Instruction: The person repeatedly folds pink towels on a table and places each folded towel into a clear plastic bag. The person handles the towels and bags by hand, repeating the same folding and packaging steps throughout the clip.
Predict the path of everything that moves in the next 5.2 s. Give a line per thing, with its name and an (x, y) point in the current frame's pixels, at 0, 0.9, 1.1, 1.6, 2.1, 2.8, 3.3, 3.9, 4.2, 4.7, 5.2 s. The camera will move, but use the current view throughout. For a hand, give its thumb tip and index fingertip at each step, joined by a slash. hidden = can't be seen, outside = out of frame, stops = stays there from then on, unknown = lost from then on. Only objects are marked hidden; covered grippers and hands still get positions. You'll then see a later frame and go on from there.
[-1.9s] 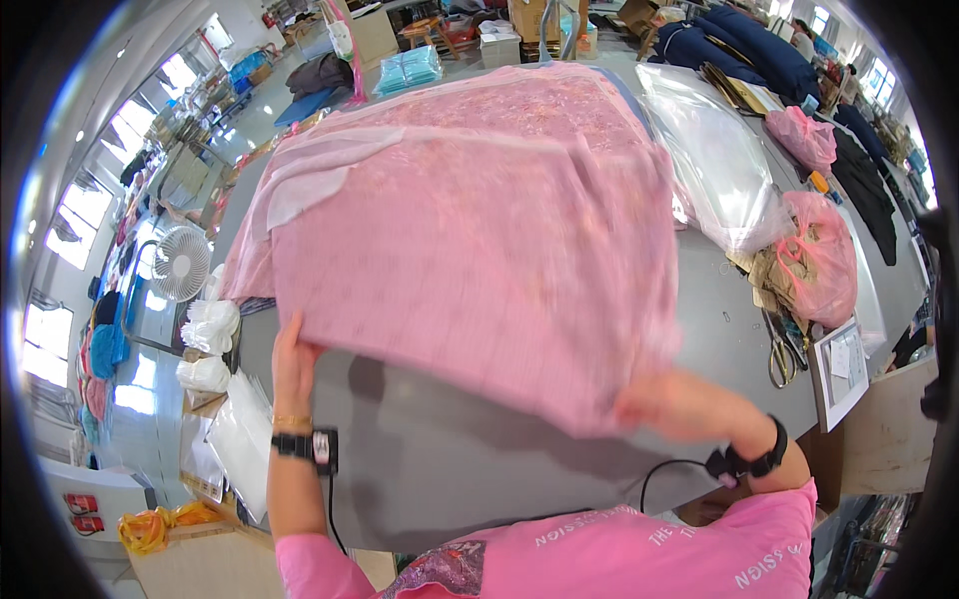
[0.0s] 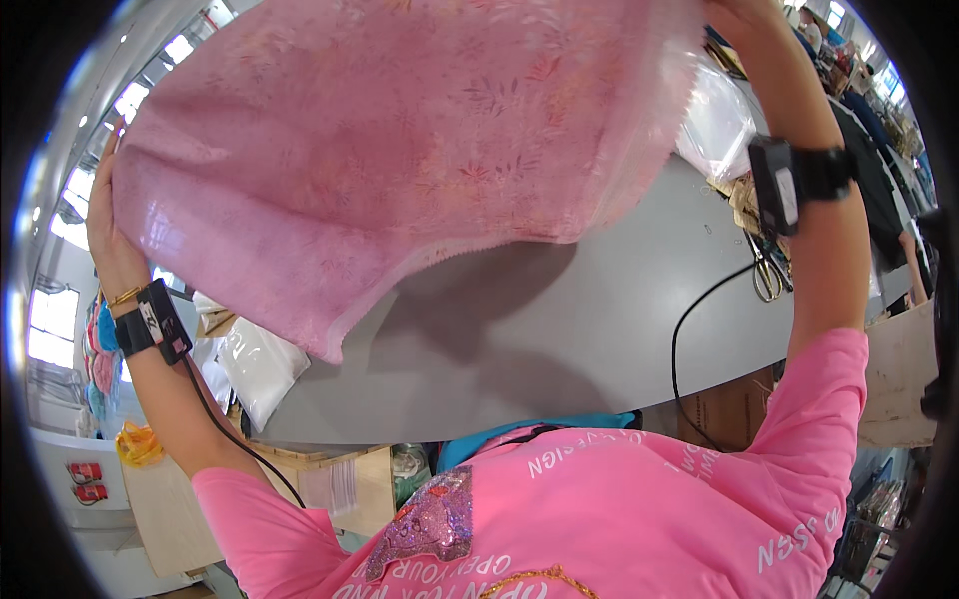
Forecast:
pink floral towel: (405, 142) (386, 97) (391, 223) (472, 308) (409, 82) (379, 183) (484, 303) (470, 289) (459, 278) (463, 252) (455, 254)

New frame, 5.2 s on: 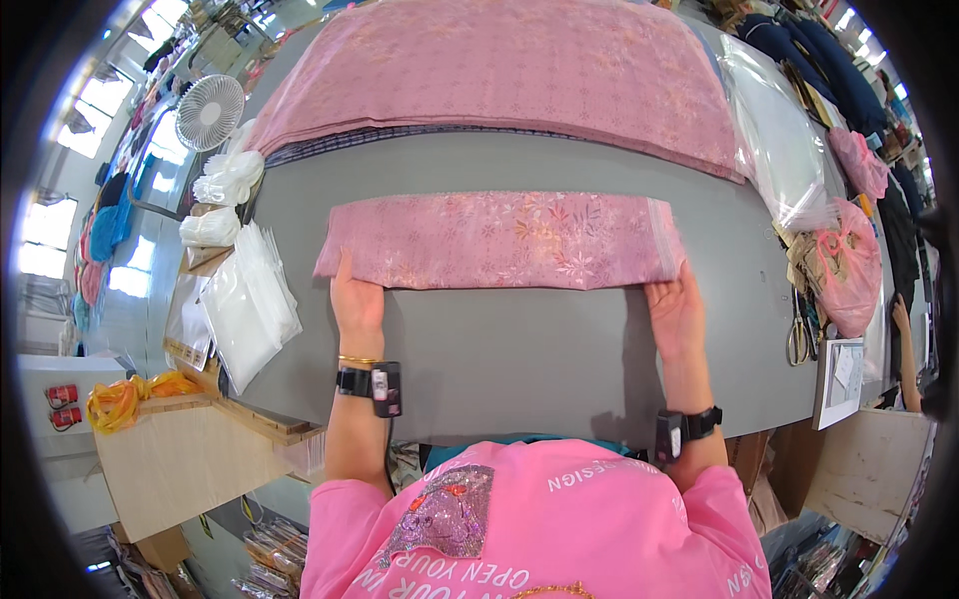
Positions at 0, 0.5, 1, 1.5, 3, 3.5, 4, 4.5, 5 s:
pink floral towel: (502, 240) (480, 234) (465, 233) (506, 269) (548, 284) (534, 283) (552, 304) (535, 320) (485, 260)
clear plastic bag: hidden hidden hidden hidden (504, 394) (370, 231) (441, 254) (472, 268) (468, 239)
left hand: (341, 253)/(347, 238) (456, 277)/(470, 235) (412, 252)/(404, 219) (504, 314)/(473, 262) (403, 371)/(401, 361) (337, 257)/(336, 245) (474, 318)/(471, 287) (478, 331)/(499, 288) (545, 387)/(548, 336)
right hand: (686, 265)/(668, 249) (545, 264)/(533, 230) (489, 278)/(467, 242) (587, 293)/(573, 260) (547, 392)/(547, 376) (548, 317)/(551, 259) (545, 323)/(534, 287) (504, 328)/(494, 293) (531, 300)/(510, 276)

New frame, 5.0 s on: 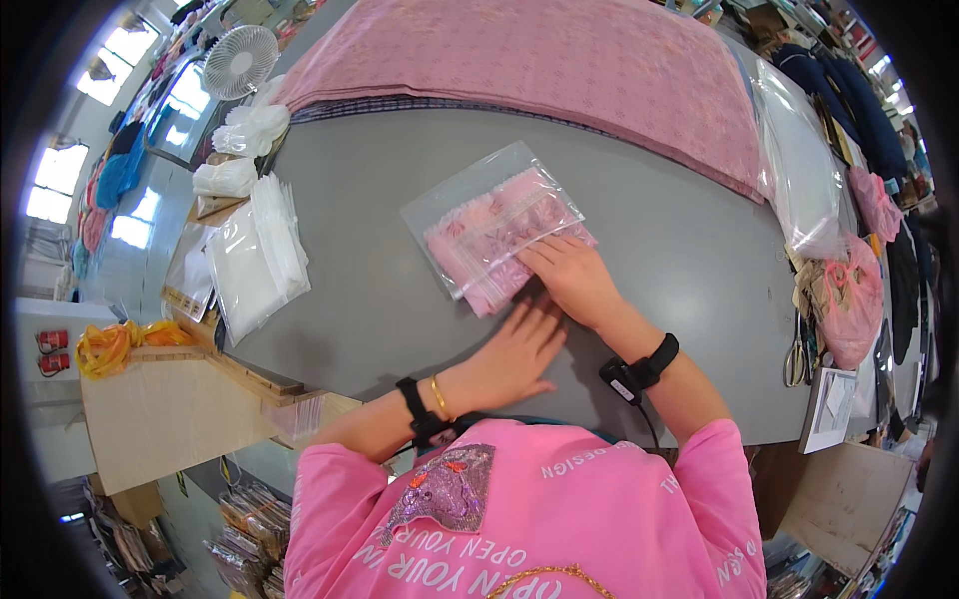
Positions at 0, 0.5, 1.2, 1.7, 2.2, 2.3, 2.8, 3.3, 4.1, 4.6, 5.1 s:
pink floral towel: (506, 240) (491, 222) (502, 224) (491, 252) (267, 436) (278, 440) (285, 404) hidden hidden hidden hidden
clear plastic bag: (491, 217) (493, 220) (504, 223) (506, 248) (273, 433) (283, 438) (286, 404) hidden hidden hidden hidden
pink floral towel: (539, 60) (539, 60) (539, 60) (539, 60) (539, 60) (539, 60) (539, 60) (565, 62) (515, 202) (473, 201) (478, 258)
left hand: (550, 373)/(560, 323) (501, 337)/(513, 302) (453, 314)/(459, 302) (482, 325)/(484, 294) (269, 457)/(265, 446) (277, 453)/(273, 446) (313, 388)/(295, 385) (208, 349)/(202, 339) (373, 169)/(387, 159) (350, 252)/(352, 231) (307, 201)/(321, 184)
right hand: (546, 286)/(529, 260) (508, 269)/(481, 240) (473, 320)/(470, 309) (589, 300)/(571, 289) (621, 262)/(622, 266) (637, 280)/(638, 283) (619, 322)/(624, 319) (708, 159)/(713, 155) (631, 438)/(619, 427) (574, 118)/(584, 126) (809, 195)/(806, 171)

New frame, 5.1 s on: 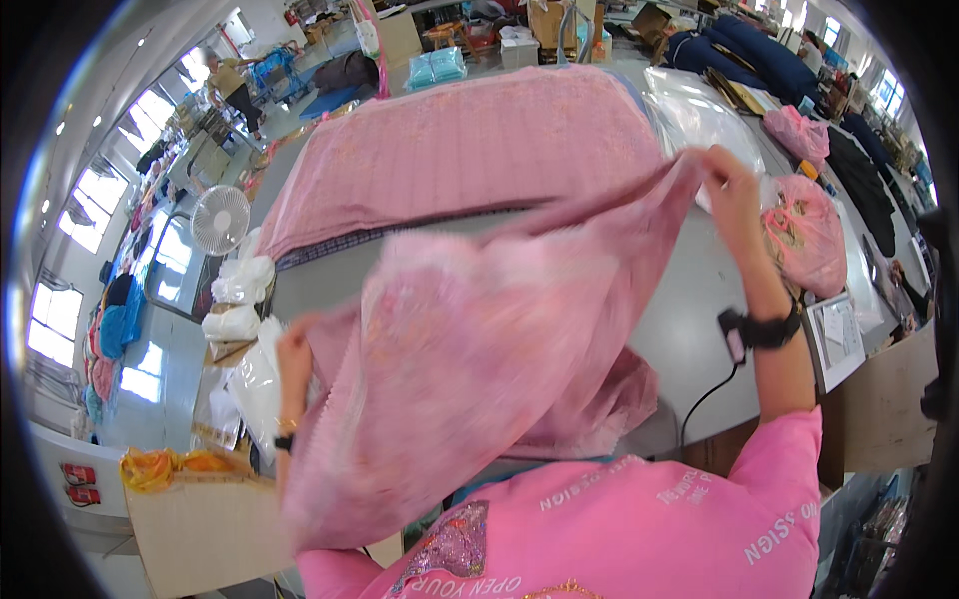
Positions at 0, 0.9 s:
pink floral towel: (465, 352) (430, 195)
left hand: (306, 334)/(313, 318) (160, 136)/(163, 125)
right hand: (696, 172)/(684, 154) outside

